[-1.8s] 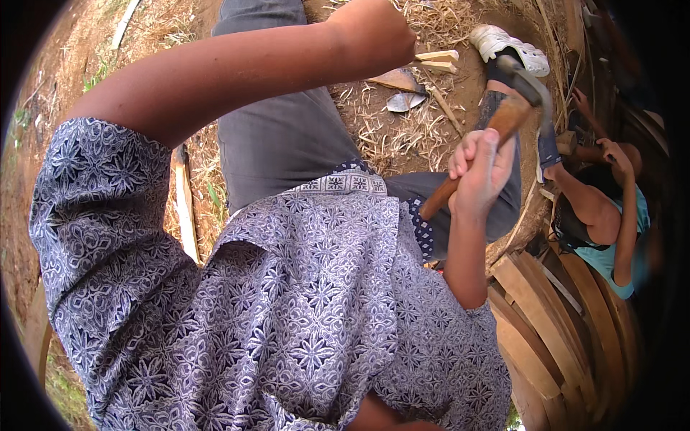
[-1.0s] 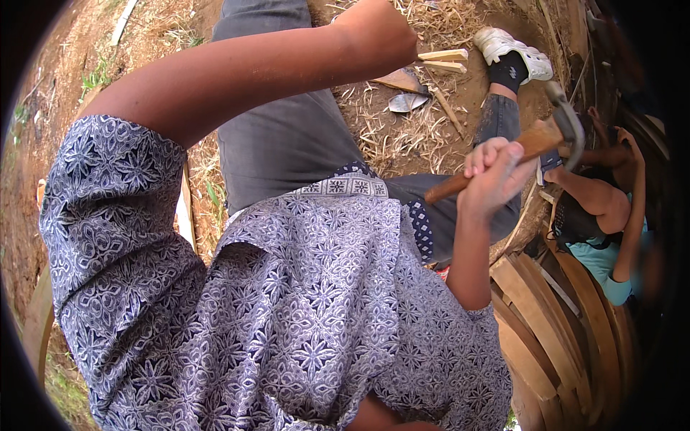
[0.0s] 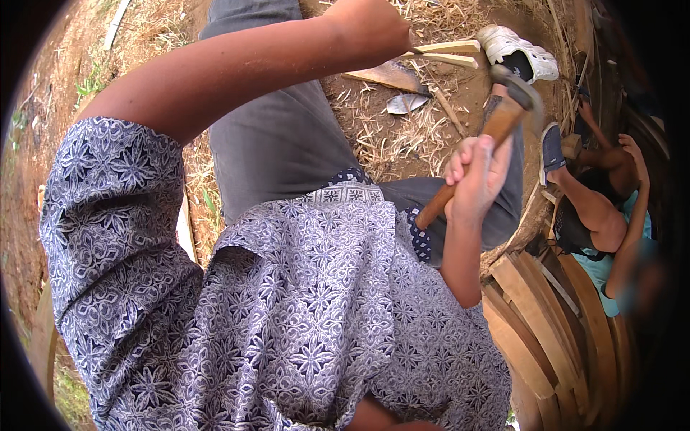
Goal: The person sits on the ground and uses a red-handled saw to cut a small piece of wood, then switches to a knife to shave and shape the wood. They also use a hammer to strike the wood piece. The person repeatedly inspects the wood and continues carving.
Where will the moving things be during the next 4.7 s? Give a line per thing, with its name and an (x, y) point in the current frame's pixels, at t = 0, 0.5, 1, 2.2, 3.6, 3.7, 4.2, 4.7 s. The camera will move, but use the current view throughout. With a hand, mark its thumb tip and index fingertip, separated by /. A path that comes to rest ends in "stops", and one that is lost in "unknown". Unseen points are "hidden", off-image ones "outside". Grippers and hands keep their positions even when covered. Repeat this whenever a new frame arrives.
claw hammer with wooden handle: (492, 134) (527, 156) (448, 122) (456, 116) (438, 107) (478, 97) (482, 103) (440, 112)
curved knife with wooden handle: (413, 51) (407, 53) (413, 60) (407, 46) (376, 46) (369, 42) (383, 44) (383, 51)
pale wooden stick: (442, 47) (439, 50) (443, 61) (446, 41) (401, 25) (390, 17) (422, 30) (430, 31)
thin pale wood strip: (447, 59) (442, 62) (445, 76) (452, 56) (402, 44) (393, 36) (436, 46) (438, 63)
left hand: (375, 51)/(365, 50) (369, 48)/(359, 48) (378, 51)/(374, 51) (378, 42)/(371, 38) (355, 40)/(344, 34) (349, 45)/(337, 37) (366, 49)/(351, 39) (365, 50)/(352, 38)
right hand: (481, 138)/(490, 119) (510, 136)/(509, 131) (461, 116)/(476, 99) (465, 111)/(485, 94) (435, 98)/(449, 75) (459, 97)/(474, 73) (465, 96)/(483, 75) (438, 97)/(450, 74)

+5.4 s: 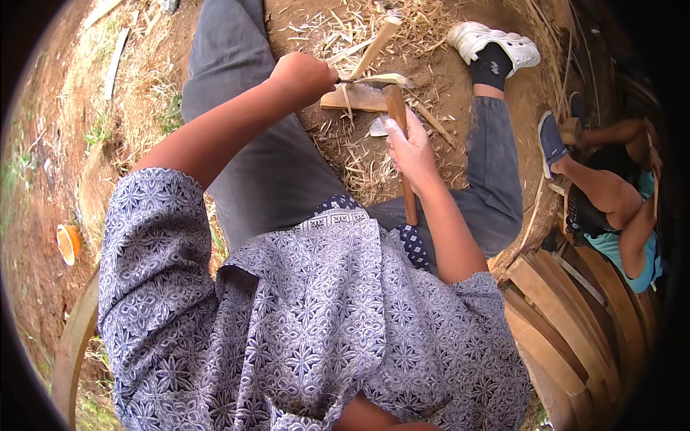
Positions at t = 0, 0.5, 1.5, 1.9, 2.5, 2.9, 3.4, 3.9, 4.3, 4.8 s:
curved knife with wooden handle: (341, 81) (343, 85) (403, 124) (397, 134) (468, 107) (493, 103) (411, 146) (396, 138) (410, 119) (451, 202)
pale wooden stick: (372, 51) (292, 27) (292, 27) (292, 27) (292, 27) (292, 27) (285, 33) (344, 120) (315, 101) (305, 84)
thin pale wood strip: (379, 79) (302, 90) (319, 16) (329, 9) (406, 138) (463, 14) outside hidden hidden hidden
left hand: (329, 87)/(316, 80) (318, 92)/(308, 87) (331, 75)/(324, 51) (308, 54)/(306, 50) (358, 193)/(368, 186) (303, 54)/(301, 37) (303, 47)/(315, 40) (349, 126)/(364, 110) (267, 109)/(272, 93) (296, 76)/(285, 81)
right hand: (393, 121)/(398, 105) (383, 117)/(388, 98) (399, 125)/(386, 124) (403, 123)/(392, 126) (447, 97)/(445, 85) (496, 80)/(497, 70) (411, 116)/(406, 115) (382, 112)/(385, 109) (408, 102)/(405, 104) (520, 411)/(531, 382)

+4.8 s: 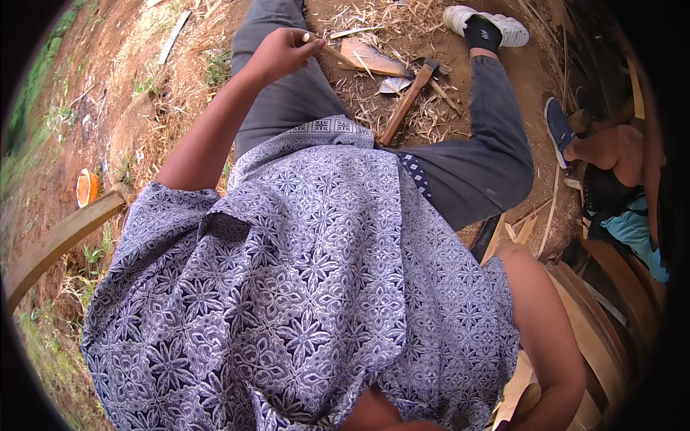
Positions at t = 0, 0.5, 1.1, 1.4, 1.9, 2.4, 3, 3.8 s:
curved knife with wooden handle: (452, 135) (515, 407) (508, 415) (522, 412) (537, 407) (555, 362) (407, 113) (384, 77)
pale wooden stick: (330, 51) (327, 57) (329, 52) (335, 57) (346, 51) (352, 45) (360, 62) (365, 51)
left hand: (323, 43)/(314, 50) (309, 44)/(321, 40) (310, 57)/(328, 47) (310, 59)/(333, 49) (335, 31)/(332, 29) (333, 21)/(339, 24) (350, 71)/(353, 61) (350, 50)/(346, 44)
right hand: (545, 407)/(561, 362) (488, 260)/(514, 225) (479, 260)/(495, 234) (494, 405)/(504, 384) outside (626, 357)/(616, 348) (399, 107)/(395, 95) (389, 91)/(387, 66)

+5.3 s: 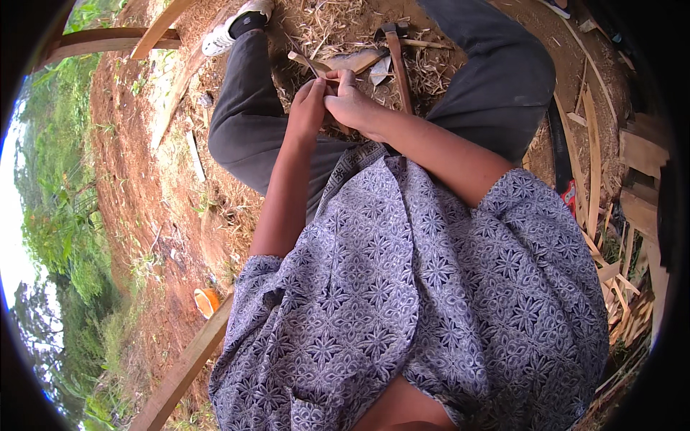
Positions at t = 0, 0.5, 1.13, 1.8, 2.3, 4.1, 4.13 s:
claw hammer with wooden handle: (399, 65) (399, 65) (395, 32) (359, 56) (359, 43) stops
curved knife with wooden handle: (320, 78) (275, 83) (307, 61) (316, 66) (326, 85) (385, 86) (382, 85)
pale wooden stick: (319, 67) (299, 72) (310, 56) (313, 58) (292, 55) stops
left hand: (320, 76)/(335, 78) (276, 84)/(287, 98) (308, 77)/(306, 82) (315, 90)/(313, 91) (328, 91)/(331, 104) (300, 43)/(295, 40) (303, 48)/(297, 44)
right hand: (318, 94)/(327, 77) (387, 87)/(407, 78) (406, 40)/(398, 54) (382, 59)/(380, 69) (365, 62)/(375, 67) (379, 93)/(378, 96) (377, 91)/(375, 95)

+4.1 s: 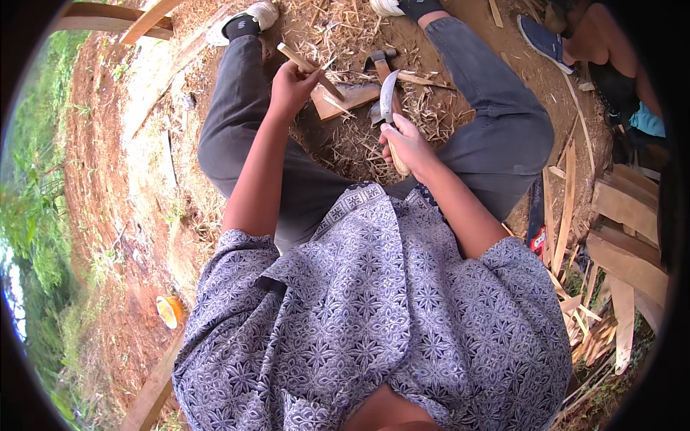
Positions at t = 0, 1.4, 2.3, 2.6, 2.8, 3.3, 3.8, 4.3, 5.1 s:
claw hammer with wooden handle: (385, 80) (385, 80) (385, 80) (385, 80) (385, 80) (385, 80) (385, 80) (385, 80) (377, 102)
curved knife with wooden handle: (388, 122) (379, 125) (373, 117) (369, 105) (355, 105) (355, 117) (340, 95) (311, 93) (289, 107)
pale wooden stick: (309, 70) (353, 111) (352, 108) (354, 103) (339, 102) (340, 116) (330, 83) (306, 81) (294, 85)
left hand: (321, 71)/(315, 66) (368, 143)/(365, 137) (367, 136)/(362, 130) (328, 121)/(334, 100) (317, 108)/(324, 98) (317, 115)/(322, 110) (318, 103)/(303, 91) (310, 118)/(322, 121) (288, 111)/(287, 129)
right hand: (383, 127)/(380, 130) (384, 128)/(390, 131) (382, 121)/(388, 121) (373, 109)/(381, 109) (360, 104)/(371, 106) (355, 124)/(364, 124) (339, 89)/(345, 93) (310, 97)/(314, 102) (377, 116)/(393, 103)

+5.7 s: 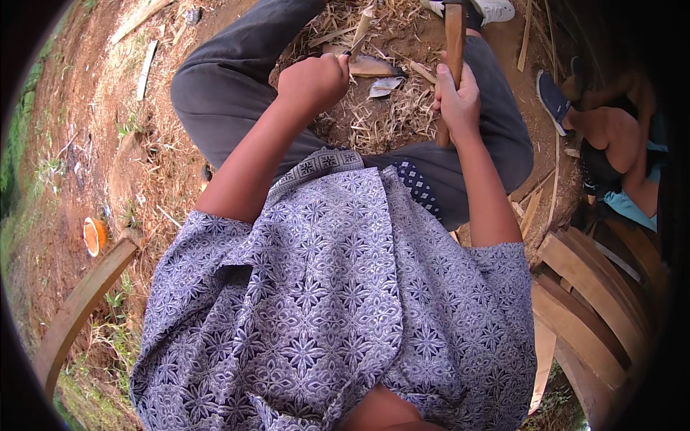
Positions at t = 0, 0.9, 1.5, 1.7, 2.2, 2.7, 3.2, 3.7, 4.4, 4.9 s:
claw hammer with wooden handle: (454, 59) (439, 63) (438, 62) (426, 62) (418, 60) (455, 60) (428, 57) (400, 59) (414, 61) (414, 60)
curved knife with wooden handle: (348, 54) (350, 48) (339, 44) (348, 48) (341, 43) (339, 45) (335, 43) (335, 47) (348, 45) (348, 52)
pale wooden stick: (361, 32) (361, 32) (349, 35) (356, 36) (349, 36) (347, 39) (343, 35) (341, 35) (356, 37) (359, 36)
left hand: (345, 59)/(328, 75) (345, 53)/(329, 69) (335, 51)/(320, 68) (339, 54)/(322, 71) (337, 52)/(317, 66) (336, 54)/(317, 67) (327, 54)/(312, 57) (324, 57)/(311, 60) (339, 57)/(321, 63) (340, 58)/(319, 70)
right hand: (438, 67)/(440, 60) (422, 75)/(430, 54) (421, 74)/(428, 55) (416, 74)/(421, 56) (410, 74)/(415, 57) (427, 66)/(430, 50) (411, 74)/(417, 54) (400, 76)/(403, 53) (410, 82)/(415, 58) (413, 80)/(416, 60)

